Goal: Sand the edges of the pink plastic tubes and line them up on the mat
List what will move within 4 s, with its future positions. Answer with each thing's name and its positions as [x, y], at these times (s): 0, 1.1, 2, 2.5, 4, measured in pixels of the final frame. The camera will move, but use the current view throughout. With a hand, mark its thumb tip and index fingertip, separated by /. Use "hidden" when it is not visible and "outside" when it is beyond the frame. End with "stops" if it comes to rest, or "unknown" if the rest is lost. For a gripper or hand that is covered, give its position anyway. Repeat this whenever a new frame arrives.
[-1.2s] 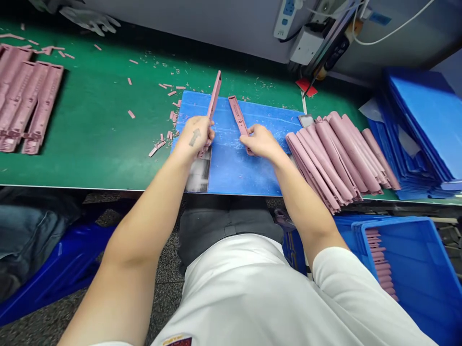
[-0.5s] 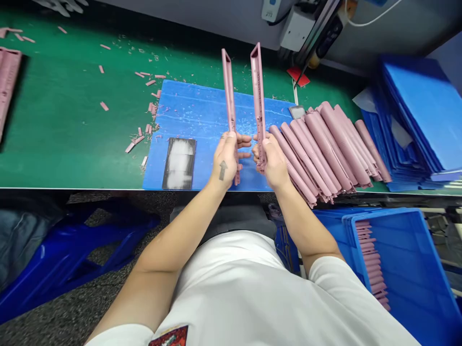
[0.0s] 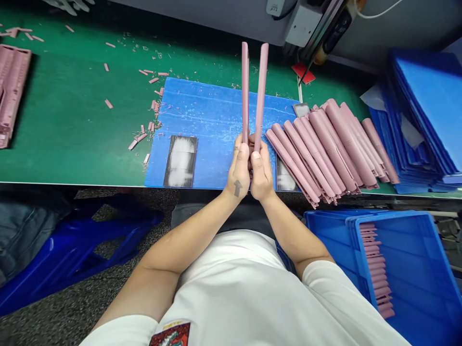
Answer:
pink plastic tube: [245, 101] [199, 144] [202, 151] [194, 162] [195, 163]
red and grey sanding pad: [301, 111] [305, 107] [281, 96] [219, 143] [240, 132]
left hand: [243, 142]/[254, 133] [182, 158]/[172, 142] [183, 170]/[175, 159] [194, 179]/[194, 164] [190, 182]/[185, 165]
right hand: [254, 151]/[244, 137] [308, 107]/[310, 108] [279, 96]/[282, 99] [229, 169]/[207, 149] [241, 155]/[229, 131]

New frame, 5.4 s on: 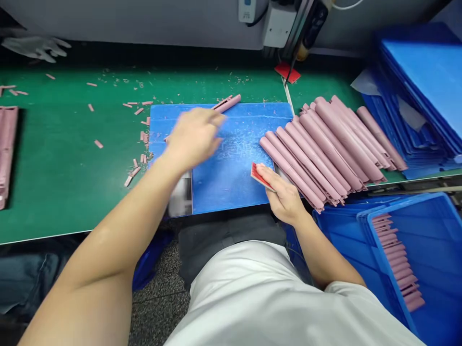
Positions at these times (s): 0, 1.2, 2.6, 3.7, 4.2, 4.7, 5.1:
pink plastic tube: [215, 111] [203, 119] stops
red and grey sanding pad: [261, 176] [242, 168] [225, 168] [261, 171] [293, 172] [306, 168] [229, 175]
pink plastic tube: [290, 175] [217, 212] [210, 197] [204, 131] stops
pink plastic tube: hidden [290, 172] [290, 172] [290, 172] [290, 160] [244, 172] [212, 206]
left hand: [224, 140]/[227, 126] [210, 229]/[209, 220] [200, 222]/[196, 209] unknown
right hand: [269, 184]/[253, 165] [247, 194]/[222, 178] [239, 182]/[215, 172] [266, 179]/[254, 163] [297, 180]/[291, 163] [308, 176]/[311, 162] [241, 198]/[219, 179]

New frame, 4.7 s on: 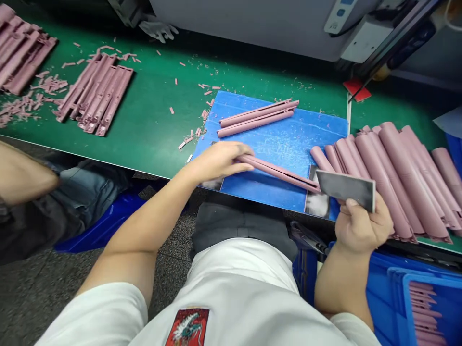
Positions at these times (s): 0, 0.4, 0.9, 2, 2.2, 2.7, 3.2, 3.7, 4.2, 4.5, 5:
red and grey sanding pad: [346, 190] [265, 170] [279, 164] [291, 151] [292, 167] [338, 200] [300, 182] [316, 179] [280, 180] [291, 182] [282, 185]
pink plastic tube: [278, 173] [244, 190] [237, 190] [237, 176] [243, 141] [253, 136] stops
pink plastic tube: hidden [334, 194] [334, 194] [334, 194] [334, 194] [331, 183] [268, 192] [271, 203] [248, 201] [251, 209] [249, 210]
left hand: [251, 169]/[254, 160] [228, 204]/[229, 191] [225, 204]/[226, 192] [216, 185]/[215, 178] [213, 152]/[210, 144] [317, 159]/[320, 161] [254, 223]/[248, 184] [245, 212]/[246, 202] [243, 208]/[237, 192] [241, 220]/[247, 202] [236, 220]/[242, 203]
right hand: [346, 200]/[354, 186] [268, 195]/[255, 170] [281, 187]/[268, 165] [293, 167]/[288, 147] [296, 181]/[288, 156] [335, 211]/[333, 182] [305, 195]/[297, 173] [316, 185]/[314, 163] [278, 204]/[271, 174] [285, 205]/[273, 179] [284, 205]/[270, 183]

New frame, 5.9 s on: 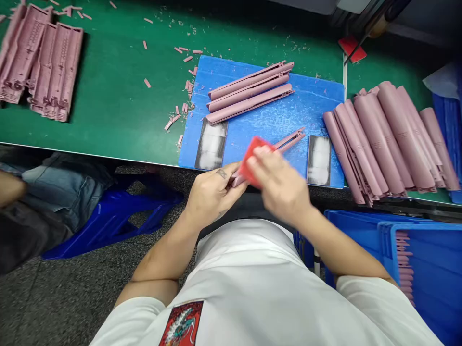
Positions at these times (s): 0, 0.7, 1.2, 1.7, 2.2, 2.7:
pink plastic tube: [250, 80] [250, 80] [279, 60] [265, 61] stops
red and grey sanding pad: [255, 160] [307, 144] [333, 153] [344, 166] [297, 146] [269, 165]
pink plastic tube: [248, 92] [248, 92] [278, 68] [259, 70] stops
pink plastic tube: [249, 104] [249, 104] [274, 77] [259, 79] stops
pink plastic tube: [274, 151] [249, 120] [276, 87] [264, 89] stops
pink plastic tube: hidden [344, 155] [344, 155] [321, 132] [262, 161] [264, 171]
left hand: [245, 181]/[248, 167] [225, 138]/[220, 119] [271, 103]/[262, 80] [297, 127]/[294, 123] [244, 174]/[241, 157] [246, 186]/[255, 173]
right hand: [268, 177]/[249, 155] [311, 159]/[306, 137] [339, 155]/[330, 146] [350, 170]/[339, 168] [299, 162]/[291, 138] [283, 172]/[267, 152]

